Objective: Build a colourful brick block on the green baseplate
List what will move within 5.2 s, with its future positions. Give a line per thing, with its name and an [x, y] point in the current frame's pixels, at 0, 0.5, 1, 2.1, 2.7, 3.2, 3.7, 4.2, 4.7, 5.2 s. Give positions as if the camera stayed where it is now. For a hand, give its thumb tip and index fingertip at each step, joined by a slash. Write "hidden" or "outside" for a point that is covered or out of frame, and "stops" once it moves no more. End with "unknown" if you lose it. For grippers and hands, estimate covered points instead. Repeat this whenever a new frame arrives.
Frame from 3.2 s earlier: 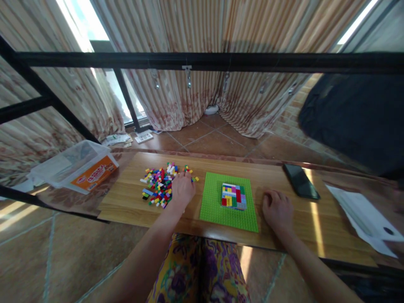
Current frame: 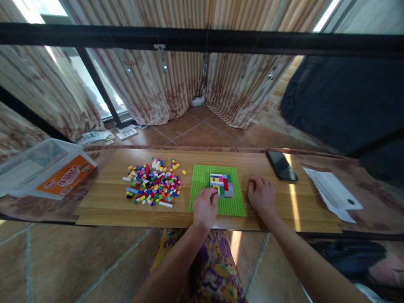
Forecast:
small blue brick: hidden hidden hidden hidden hidden hidden [161, 194] [165, 197] [157, 189] [159, 181]
left hand: [216, 195]/[218, 194] [217, 197]/[219, 195] [213, 204]/[216, 195] [167, 209]/[170, 203] [180, 199]/[177, 192] [176, 191]/[177, 188] [171, 191]/[170, 187] [173, 195]/[172, 196] [163, 187]/[165, 188] [160, 184]/[163, 181]

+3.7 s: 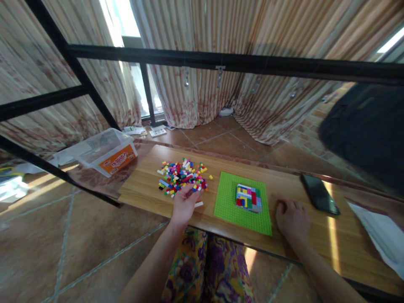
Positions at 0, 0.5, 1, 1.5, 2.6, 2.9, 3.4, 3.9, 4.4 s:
small blue brick: [192, 191] [195, 194] [189, 186] [189, 179] [239, 200] [238, 201] [240, 200] stops
left hand: [203, 190]/[200, 187] [202, 195]/[200, 196] [194, 185]/[195, 187] [191, 182]/[192, 180] [239, 199]/[241, 198] [239, 202]/[240, 201] [242, 203]/[241, 203] [240, 203]/[243, 203] [241, 202]/[243, 198]

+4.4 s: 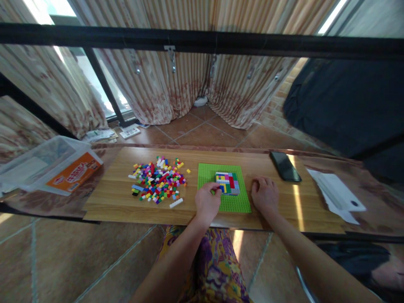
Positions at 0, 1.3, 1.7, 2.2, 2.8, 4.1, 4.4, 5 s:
small yellow brick: hidden hidden hidden hidden [174, 186] [161, 192] [159, 189] [157, 183]
left hand: [219, 190]/[221, 186] [186, 177]/[187, 174] [180, 165]/[180, 164] [177, 168]/[178, 168] [174, 184]/[173, 185] [171, 191]/[170, 194] [167, 188]/[168, 189] [163, 184]/[163, 179]

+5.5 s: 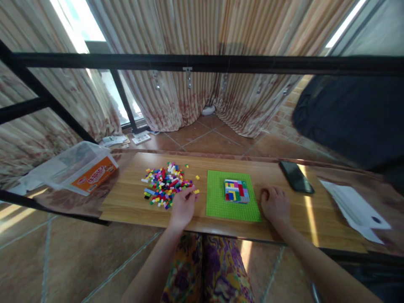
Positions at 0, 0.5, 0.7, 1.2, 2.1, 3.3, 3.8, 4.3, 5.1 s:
green baseplate with brick block: [232, 195] [232, 195] [232, 195] [232, 195] [232, 195] [241, 201] [243, 201] [231, 195] [231, 195]
small yellow brick: [196, 192] [226, 191] [227, 193] [229, 194] [229, 195] hidden hidden hidden hidden
left hand: [194, 193]/[199, 188] [224, 192]/[225, 189] [226, 195]/[228, 195] [228, 200]/[231, 195] [226, 201]/[229, 192] [222, 201]/[226, 192] [220, 200]/[225, 194] [217, 206]/[223, 199] [171, 221]/[175, 214]
right hand: [266, 193]/[263, 191] [266, 192]/[263, 191] [266, 192]/[263, 191] [266, 193]/[263, 191] [266, 193]/[263, 191] [248, 192]/[253, 194] [232, 198]/[234, 185] [223, 189]/[227, 179] [184, 213]/[183, 213]

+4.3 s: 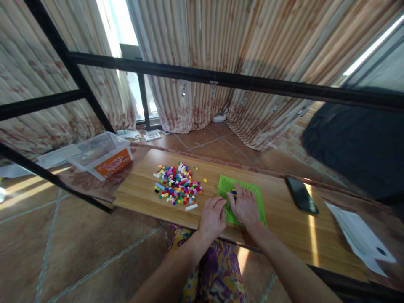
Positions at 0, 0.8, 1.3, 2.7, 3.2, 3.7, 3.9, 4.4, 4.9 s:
long white brick: [191, 207] [189, 209] [235, 198] [231, 188] [229, 186] [227, 186] [226, 186] [224, 197] [224, 197]
left hand: [223, 209]/[229, 203] [178, 215]/[182, 210] [218, 210]/[218, 197] [234, 207]/[233, 192] [233, 206]/[233, 192] [232, 207]/[234, 194] [232, 207]/[234, 192] [232, 208]/[233, 194] [224, 217]/[224, 200]
right hand: [230, 194]/[235, 185] [190, 210]/[189, 210] [237, 200]/[234, 198] [232, 195]/[232, 187] [234, 195]/[228, 180] [234, 194]/[228, 182] [234, 194]/[228, 182] [239, 192]/[240, 185] [226, 179]/[224, 182]

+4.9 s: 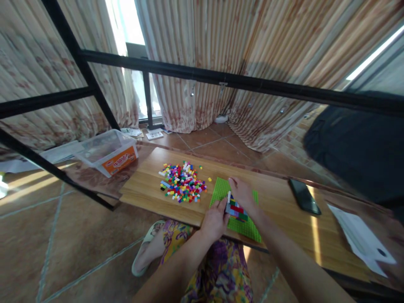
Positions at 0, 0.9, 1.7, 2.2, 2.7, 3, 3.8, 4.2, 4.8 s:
red brick: hidden hidden hidden [192, 180] [190, 180] [196, 175] [244, 196] [239, 196] [235, 195]
left hand: [229, 216]/[229, 199] [228, 218]/[230, 208] [227, 219]/[229, 209] [226, 218]/[229, 209] [227, 217]/[229, 209] [226, 217]/[229, 207] [225, 215]/[228, 200] stops
right hand: [230, 179]/[228, 181] [212, 182]/[210, 183] [193, 184]/[189, 181] [191, 184]/[189, 182] [190, 184]/[189, 182] [195, 176]/[194, 178] [243, 194]/[241, 194] [241, 196]/[238, 197] [239, 196]/[235, 196]

